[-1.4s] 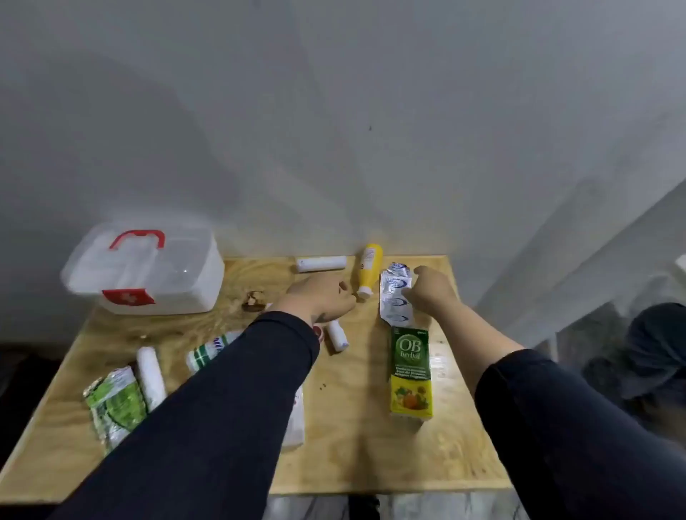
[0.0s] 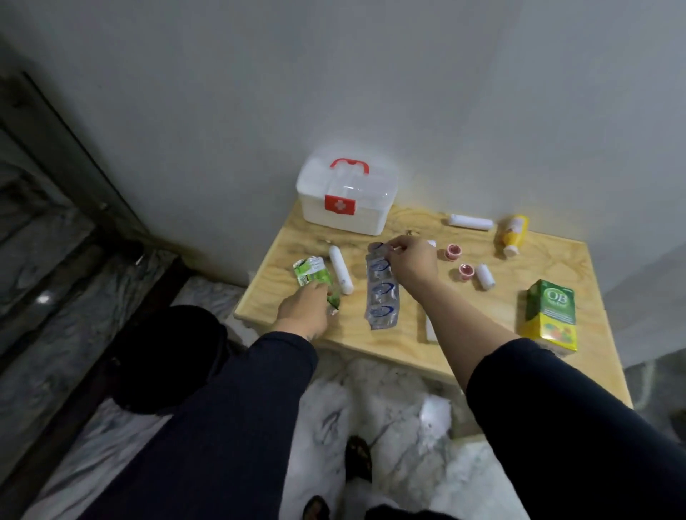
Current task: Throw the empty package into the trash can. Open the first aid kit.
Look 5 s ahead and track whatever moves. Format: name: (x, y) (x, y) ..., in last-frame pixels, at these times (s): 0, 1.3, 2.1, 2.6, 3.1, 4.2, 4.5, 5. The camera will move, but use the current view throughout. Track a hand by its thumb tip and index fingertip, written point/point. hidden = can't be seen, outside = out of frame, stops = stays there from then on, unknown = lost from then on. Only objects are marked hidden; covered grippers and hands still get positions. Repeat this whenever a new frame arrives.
silver blister pack: (382, 287) (138, 322) hidden hidden hidden hidden hidden hidden
green foil sachet: (315, 279) (107, 309) hidden hidden hidden hidden hidden hidden
left hand: (332, 313)/(329, 294) (104, 310)/(111, 316) (111, 299)/(121, 291) (200, 203)/(211, 188) (312, 196)/(326, 171) (316, 204)/(330, 169) (321, 173)/(331, 144) (324, 120)/(335, 112)
right hand: (394, 252)/(385, 249) (142, 289)/(141, 294) (139, 287)/(139, 284) (231, 202)/(233, 195) (339, 205)/(349, 178) (335, 221)/(334, 202) (347, 189)/(363, 159) (364, 206)/(389, 193)

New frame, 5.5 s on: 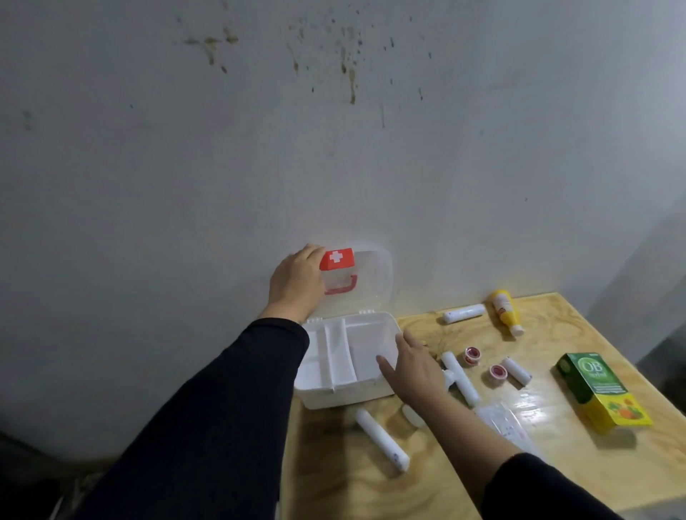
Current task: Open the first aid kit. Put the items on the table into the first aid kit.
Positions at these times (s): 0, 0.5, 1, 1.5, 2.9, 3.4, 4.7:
green and yellow OB Herbal box: (602, 390) (602, 390) (596, 387) (596, 365) (362, 345) (362, 365) (362, 365)
flat white plastic-wrapped packet: (506, 428) (506, 428) (506, 428) (506, 428) hidden hidden (446, 349)
left hand: (311, 268)/(322, 247) (449, 354)/(443, 334) (551, 387)/(538, 385) (568, 379)/(544, 363) (355, 374)/(321, 342) stops
right hand: (378, 353)/(398, 329) (481, 374)/(495, 367) (601, 423)/(632, 399) (616, 394)/(640, 375) (372, 349)/(370, 325) (380, 345)/(374, 323) (449, 376)/(463, 337)

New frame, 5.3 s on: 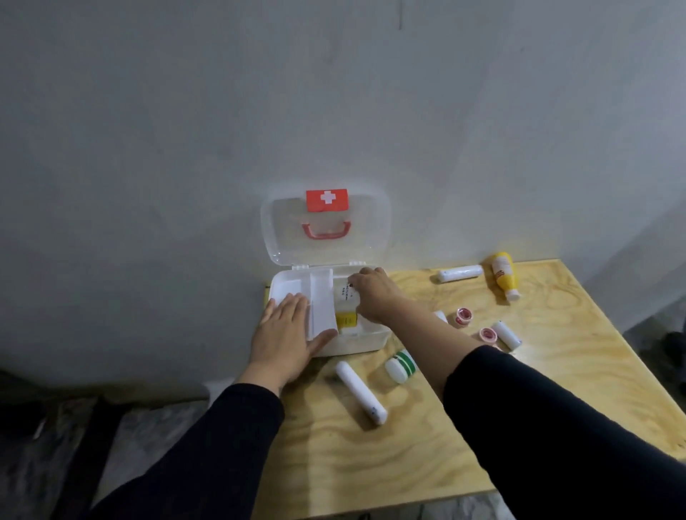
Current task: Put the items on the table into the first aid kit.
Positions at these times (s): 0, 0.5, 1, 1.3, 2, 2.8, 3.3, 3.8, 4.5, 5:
white bottle with green label: (402, 366) (402, 366) (402, 366) (409, 354) (420, 277) (368, 292) (368, 281) stops
yellow bottle with white cap: (504, 274) (504, 274) (504, 274) (504, 274) (504, 274) (504, 274) (504, 274) (505, 264) (508, 269) (468, 240)
left hand: (334, 326)/(304, 290) (332, 326)/(302, 292) (332, 327)/(303, 294) (332, 328)/(303, 294) (331, 326)/(304, 293) (333, 326)/(304, 291) (357, 282)/(342, 265) (468, 269)/(456, 267) (493, 272)/(480, 271) (456, 257)/(442, 256)
right hand: (363, 299)/(352, 281) (353, 296)/(349, 270) (446, 348)/(419, 324) (443, 346)/(425, 333) (425, 262)/(433, 245) (372, 282)/(371, 264) (414, 275)/(411, 265) (518, 269)/(512, 262) (517, 268)/(522, 258) (482, 226)/(482, 215)

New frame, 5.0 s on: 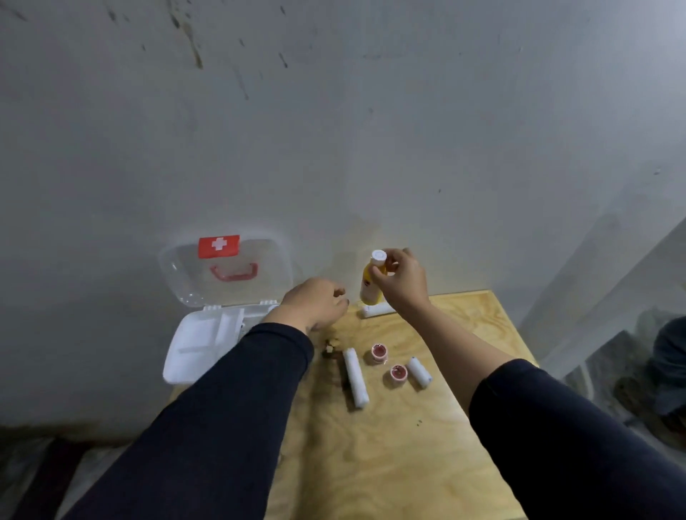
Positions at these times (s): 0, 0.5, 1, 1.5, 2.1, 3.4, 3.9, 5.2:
yellow bottle with white cap: (373, 278) (271, 318) (271, 341) (277, 345) stops
long white bandage roll: (256, 436) (256, 436) (256, 436) (256, 436) (256, 436) (256, 436) (256, 436) (258, 419)
long white bandage roll: (356, 377) (356, 377) (356, 377) (354, 348) (351, 317) (345, 301) (230, 315) (242, 358)
long white bandage roll: (377, 310) (377, 310) (377, 310) (377, 310) (377, 310) (353, 294) (241, 308) (249, 362)
left hand: (345, 298)/(341, 296) (261, 347)/(251, 317) (262, 360)/(240, 322) (262, 365)/(236, 320) (261, 363)/(235, 321) (263, 360)/(233, 317) (223, 368)/(200, 335) (222, 372)/(201, 337)
right hand: (373, 266)/(378, 255) (266, 301)/(273, 295) (278, 335)/(273, 319) (337, 344)/(339, 333) (369, 330)/(361, 311) (348, 308)/(351, 286) (216, 328)/(239, 300) (255, 426)/(265, 413)

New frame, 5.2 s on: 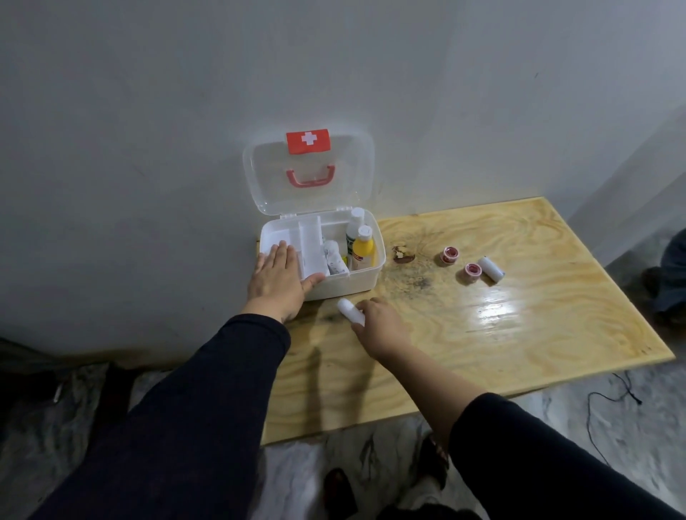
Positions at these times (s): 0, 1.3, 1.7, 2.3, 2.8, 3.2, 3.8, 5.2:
long white bandage roll: (353, 313) (475, 208) (348, 212) (309, 220) (311, 248) stops
short white bandage roll: (491, 269) (470, 225) (398, 241) (284, 266) stops
small red and white tape roll: (450, 254) (450, 254) (450, 254) (450, 254) (450, 254) (450, 254) (451, 263) (273, 231)
left hand: (320, 271)/(288, 242) (323, 268)/(286, 241) (314, 268)/(265, 233) (304, 275)/(259, 236) (309, 235)/(287, 206) (414, 230)/(405, 218) (450, 270)/(439, 265) (306, 276)/(278, 235)
right hand: (355, 318)/(357, 309) (477, 213)/(480, 222) (350, 227)/(349, 215) (304, 227)/(317, 218) (342, 199)/(349, 191) (456, 239)/(453, 228) (463, 258)/(448, 255) (273, 230)/(263, 214)

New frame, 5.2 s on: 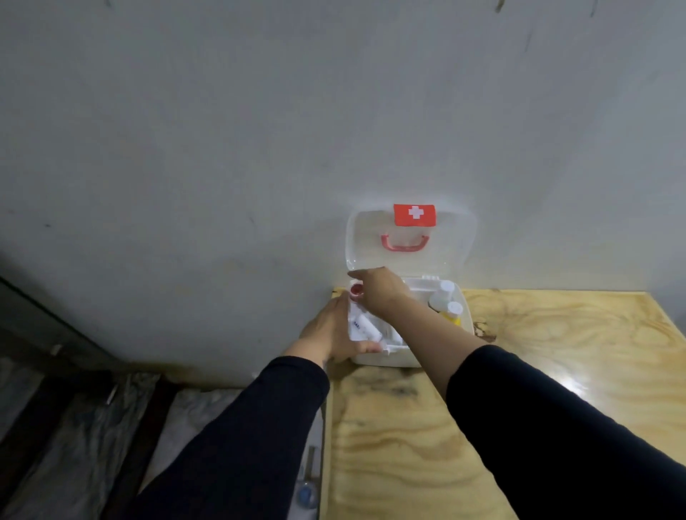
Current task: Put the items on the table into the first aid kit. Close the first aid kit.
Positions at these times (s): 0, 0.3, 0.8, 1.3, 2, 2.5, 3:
first aid kit with clear lid and red handle: (409, 300) (409, 300) (402, 304) (407, 306) (410, 327) (406, 316) (402, 297)
left hand: (391, 348)/(362, 295) (390, 351)/(366, 291) (363, 256)/(330, 231) (371, 230)/(347, 213) (388, 342)/(353, 307) (394, 334)/(384, 281) (393, 316)/(381, 268)
right hand: (359, 290)/(350, 271) (361, 301)/(362, 278) (424, 244)/(429, 216) (430, 234)/(428, 214) (436, 383)/(428, 353) (423, 340)/(427, 293) (415, 319)/(421, 276)

